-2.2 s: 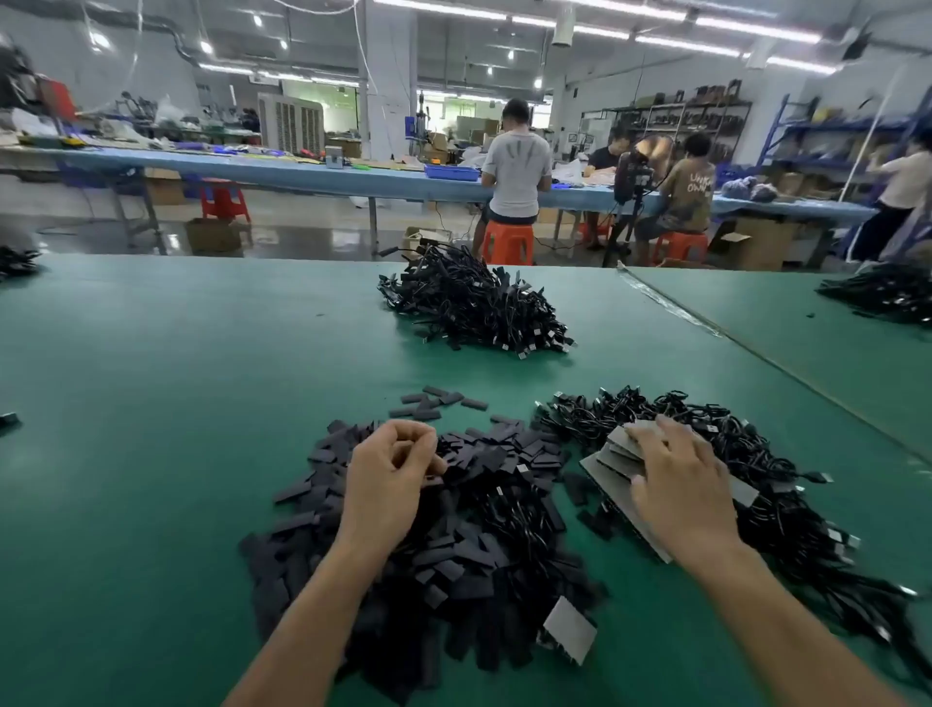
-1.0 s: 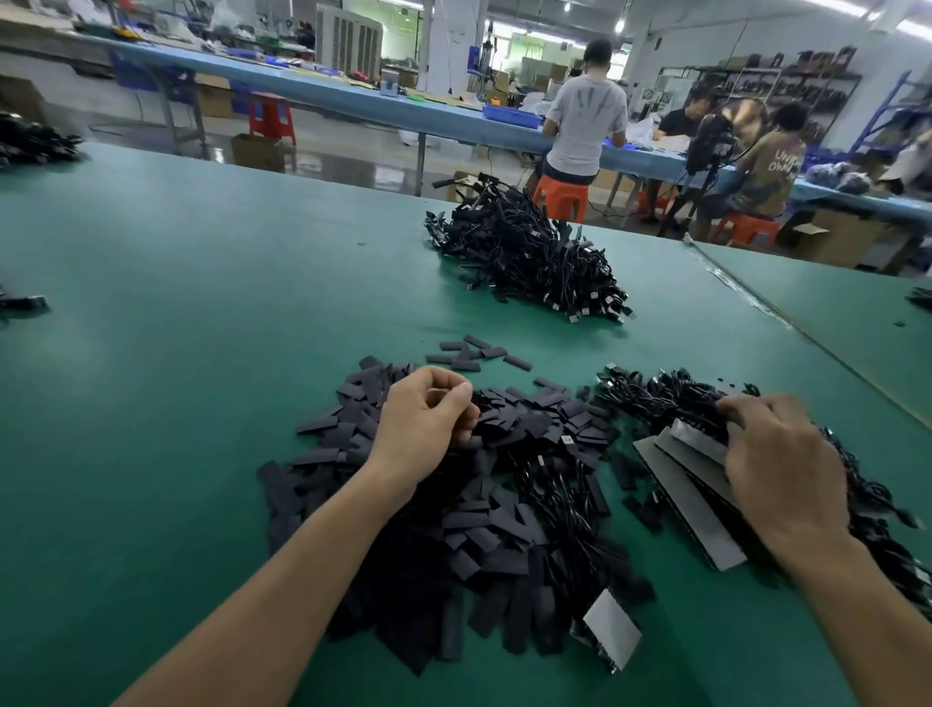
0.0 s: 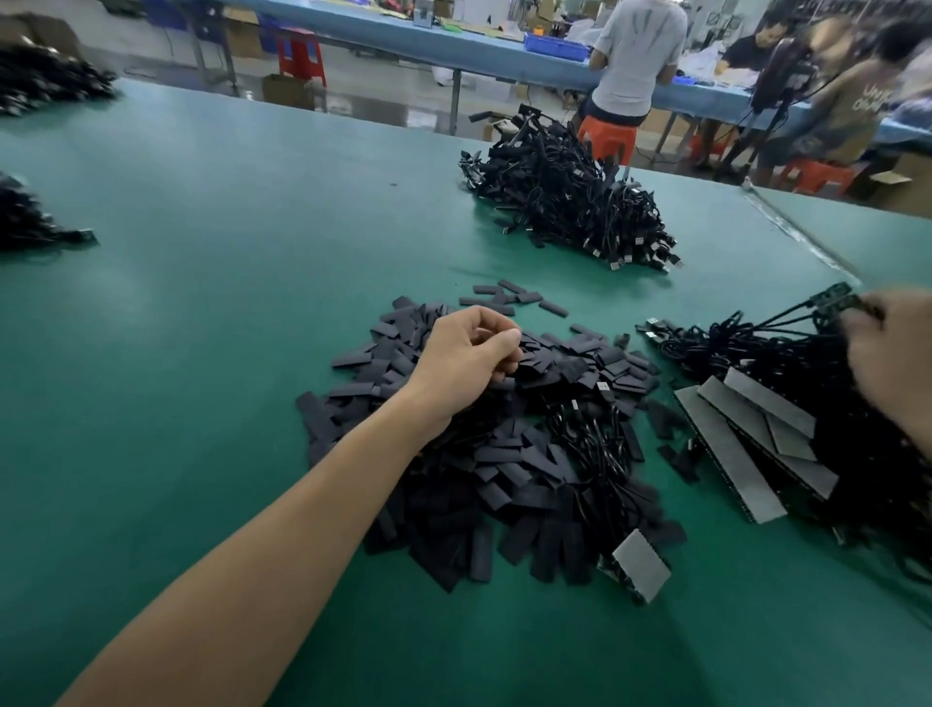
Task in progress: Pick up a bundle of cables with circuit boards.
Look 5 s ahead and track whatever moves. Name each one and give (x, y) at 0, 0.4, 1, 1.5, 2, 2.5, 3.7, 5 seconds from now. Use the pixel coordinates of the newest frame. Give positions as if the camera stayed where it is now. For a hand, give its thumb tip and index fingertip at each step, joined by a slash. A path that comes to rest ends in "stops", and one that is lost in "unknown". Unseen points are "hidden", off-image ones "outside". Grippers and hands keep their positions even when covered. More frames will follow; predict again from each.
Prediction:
green circuit board panel with black cable bundle: hidden hidden hidden hidden (797, 377) (783, 375) (592, 358) (551, 368)
silver-backed circuit board strip with cables: hidden hidden hidden hidden hidden hidden (912, 452) (847, 357)
left hand: (511, 333)/(514, 339) (515, 339)/(516, 345) (515, 341)/(518, 346) (514, 343)/(517, 348) (516, 345)/(519, 349) (515, 346)/(519, 350) (610, 335)/(597, 382) (561, 363)/(566, 344)
right hand: (848, 324)/(869, 346) (745, 385)/(762, 342) (808, 386)/(820, 365) (761, 359)/(789, 366) (747, 375)/(761, 340) (734, 358)/(734, 338) (666, 304)/(650, 286) outside

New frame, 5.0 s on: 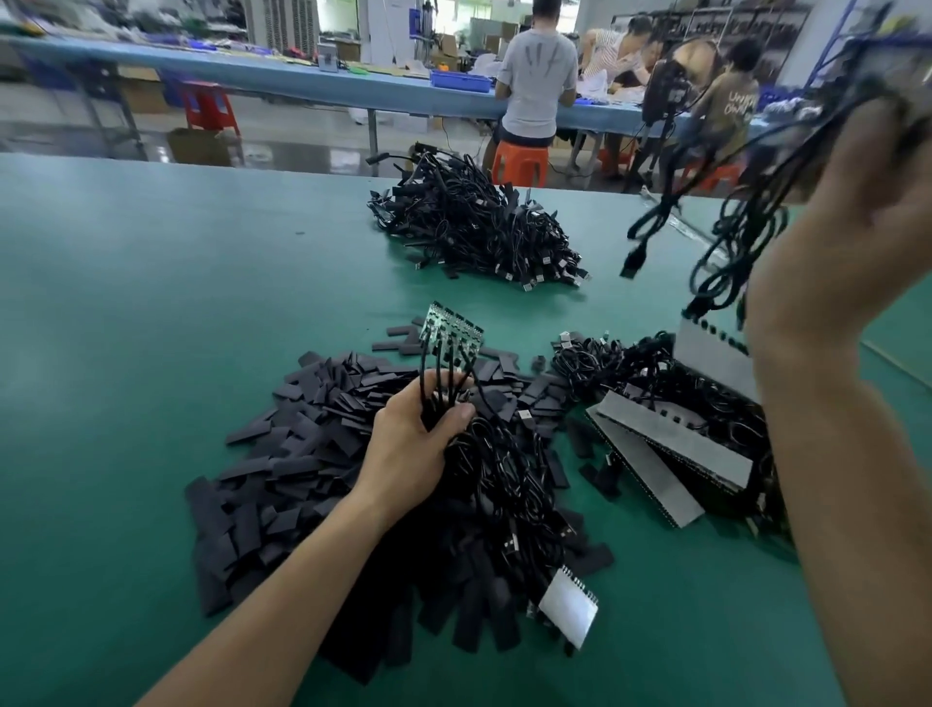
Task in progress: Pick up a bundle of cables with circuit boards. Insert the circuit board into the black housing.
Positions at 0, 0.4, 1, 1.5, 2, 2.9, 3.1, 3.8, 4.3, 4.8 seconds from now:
green circuit board panel with black cable bundle: (459, 408) (435, 413) (385, 404) (360, 413) (330, 443) (379, 415) (448, 391) (491, 458) (468, 474) (468, 474)
second circuit board panel with black cable bundle: (779, 189) (718, 261) (636, 357) (575, 429) stops
silver-backed circuit board strip with cables: (718, 360) (745, 409) (745, 409) (745, 409) (745, 409) (745, 409) (745, 409) (745, 409) (745, 409) hidden
black USB cable with small circuit board: hidden hidden hidden hidden hidden hidden (349, 432) (323, 432) (256, 486) (298, 501)
left hand: (468, 401)/(470, 382) (456, 387)/(466, 386) (422, 393)/(432, 392) (415, 397)/(405, 378) (390, 395)/(395, 401) (396, 396)/(395, 403) (350, 375)/(361, 388) (360, 356)/(375, 343) (321, 367)/(334, 364) (378, 397)/(384, 393)

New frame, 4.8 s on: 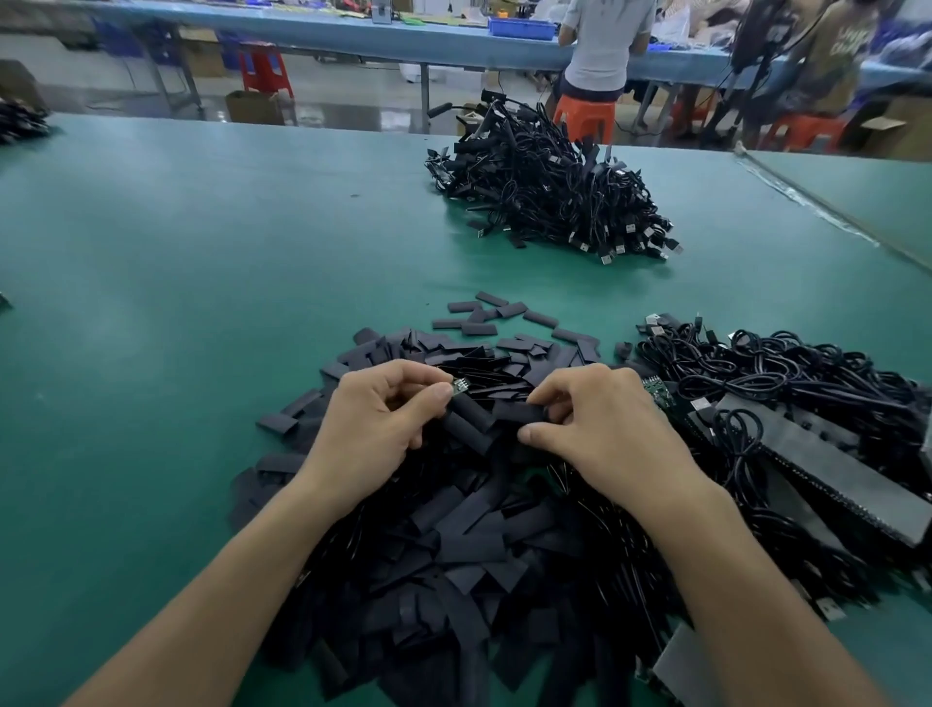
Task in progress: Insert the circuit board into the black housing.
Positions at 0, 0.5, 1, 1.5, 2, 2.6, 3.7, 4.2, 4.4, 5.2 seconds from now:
black USB cable with small circuit board: (357, 503) (366, 513) (361, 523) (356, 522) (356, 526) (356, 525) (355, 528) (352, 531) stops
flat black housing sleeve: (518, 413) (506, 407) (498, 411) (508, 395) (512, 398) (511, 399) (511, 404) (495, 419) stops
left hand: (445, 387)/(454, 384) (465, 401)/(470, 383) (468, 412)/(471, 393) (464, 405)/(477, 389) (462, 406)/(479, 390) (459, 405)/(476, 396) (468, 414)/(486, 400) (479, 434)/(470, 406) (478, 413)/(470, 409) (468, 420)/(469, 411)
right hand: (512, 429)/(522, 403) (517, 404)/(509, 406) (476, 433)/(483, 393) (495, 409)/(500, 374) (505, 409)/(505, 393) (504, 414)/(500, 386) (501, 423)/(495, 390) (485, 437)/(475, 402) (491, 426)/(482, 397) (487, 428)/(475, 398)

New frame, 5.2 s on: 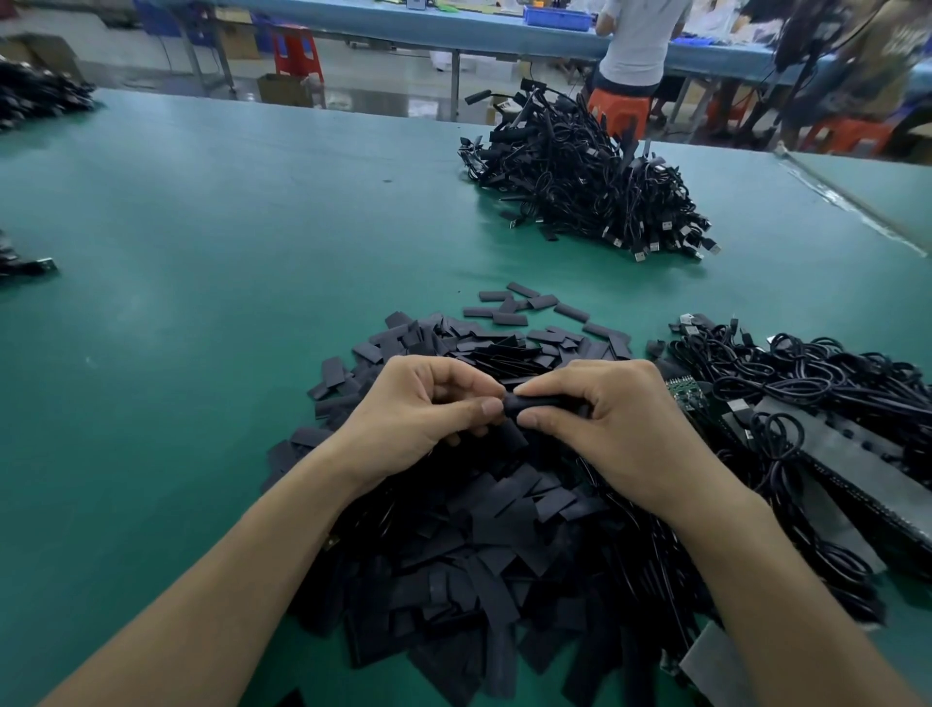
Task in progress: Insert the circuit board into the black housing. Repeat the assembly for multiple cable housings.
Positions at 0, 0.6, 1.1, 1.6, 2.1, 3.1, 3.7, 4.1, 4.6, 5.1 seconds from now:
green circuit board panel with black cable bundle: (629, 518) (629, 518) (629, 518) (629, 518) (629, 518) (629, 518) (629, 518) (647, 463) (603, 432) (593, 448)
black USB cable with small circuit board: (382, 510) (383, 510) (383, 507) (382, 506) (383, 499) (414, 410) (285, 377) (290, 379) (297, 383) (297, 383)
flat black housing sleeve: (532, 404) (532, 408) (531, 414) (526, 416) (515, 386) (574, 321) (312, 305) (319, 306) (330, 308) (330, 308)
left hand: (501, 407)/(503, 398) (497, 416)/(501, 398) (497, 418)/(505, 401) (499, 421)/(495, 405) (488, 399)/(480, 388) (496, 356)/(488, 382) (302, 329)/(296, 334) (428, 319)/(433, 321) (568, 400)/(554, 399) (553, 427)/(547, 420)
right hand: (520, 415)/(510, 385) (520, 412)/(509, 395) (512, 423)/(502, 402) (506, 426)/(496, 406) (532, 387)/(533, 359) (582, 325)/(602, 321) (612, 403)/(622, 414) (612, 394)/(611, 415) (560, 372)/(555, 380) (543, 384)/(515, 407)

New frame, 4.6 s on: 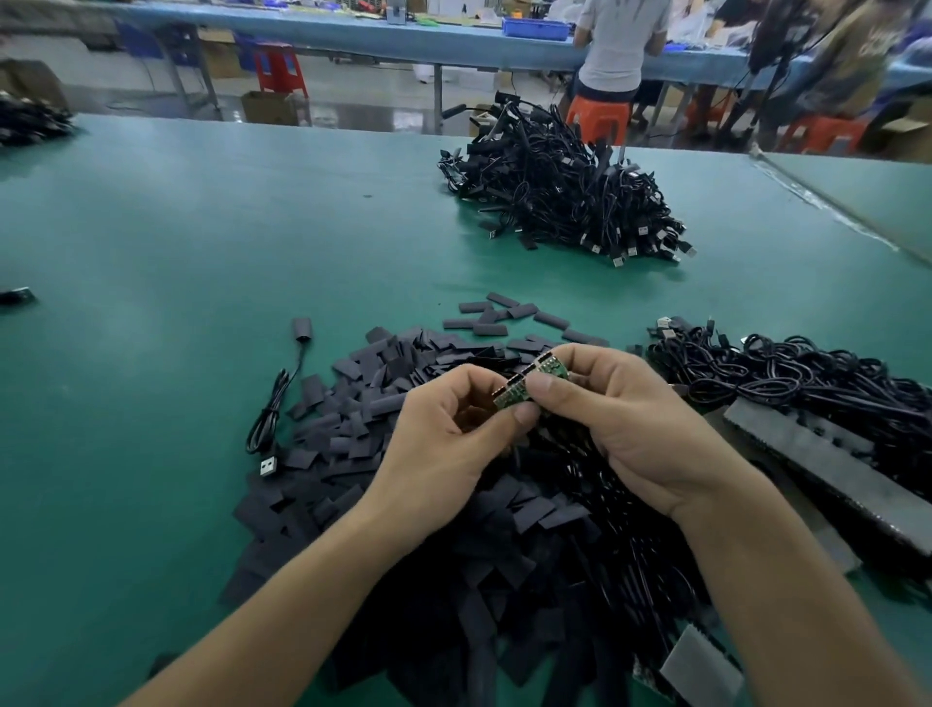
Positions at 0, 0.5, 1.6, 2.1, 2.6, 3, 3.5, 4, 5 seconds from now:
green circuit board panel with black cable bundle: (561, 445) (558, 459) (606, 528) stops
black USB cable with small circuit board: hidden hidden (381, 413) (331, 466) stops
flat black housing sleeve: hidden hidden (544, 407) (545, 403) (509, 407) (514, 408) stops
left hand: (538, 411)/(526, 410) (526, 438)/(520, 431) (441, 336)/(447, 314) (464, 398)/(478, 398) (485, 415)/(482, 393) (486, 412)/(477, 405) (470, 399)/(491, 399) (472, 404)/(504, 412) (488, 404)/(488, 403)
right hand: (529, 384)/(526, 391) (515, 396)/(490, 419) (551, 417)/(529, 360) (541, 404)/(539, 401) (504, 417)/(496, 407) (495, 427)/(491, 390) (509, 421)/(504, 388) (511, 424)/(502, 402) (508, 427)/(502, 397)

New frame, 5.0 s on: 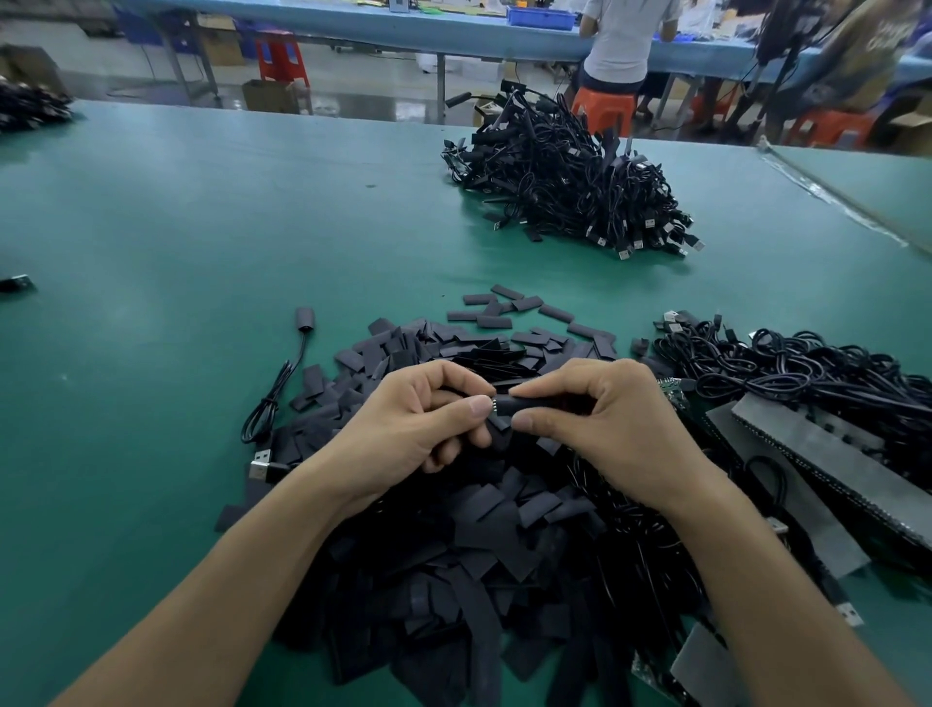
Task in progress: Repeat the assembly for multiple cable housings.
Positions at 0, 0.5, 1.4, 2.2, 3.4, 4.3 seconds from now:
green circuit board panel with black cable bundle: (617, 522) (617, 522) (617, 522) (617, 522) (617, 522) (619, 478)
black USB cable with small circuit board: (335, 464) (337, 463) (356, 453) (358, 452) (232, 344) (255, 365)
flat black housing sleeve: (524, 404) (523, 404) (512, 393) (500, 381) (273, 243) (335, 310)
left hand: (494, 398)/(494, 397) (494, 401)/(480, 404) (470, 400)/(478, 422) (461, 392)/(468, 414) (274, 281)/(269, 339) (475, 365)/(484, 346)
right hand: (513, 421)/(508, 390) (513, 420)/(507, 394) (506, 409)/(508, 357) (510, 382)/(521, 358) (544, 387)/(544, 388) (569, 409)/(570, 389)

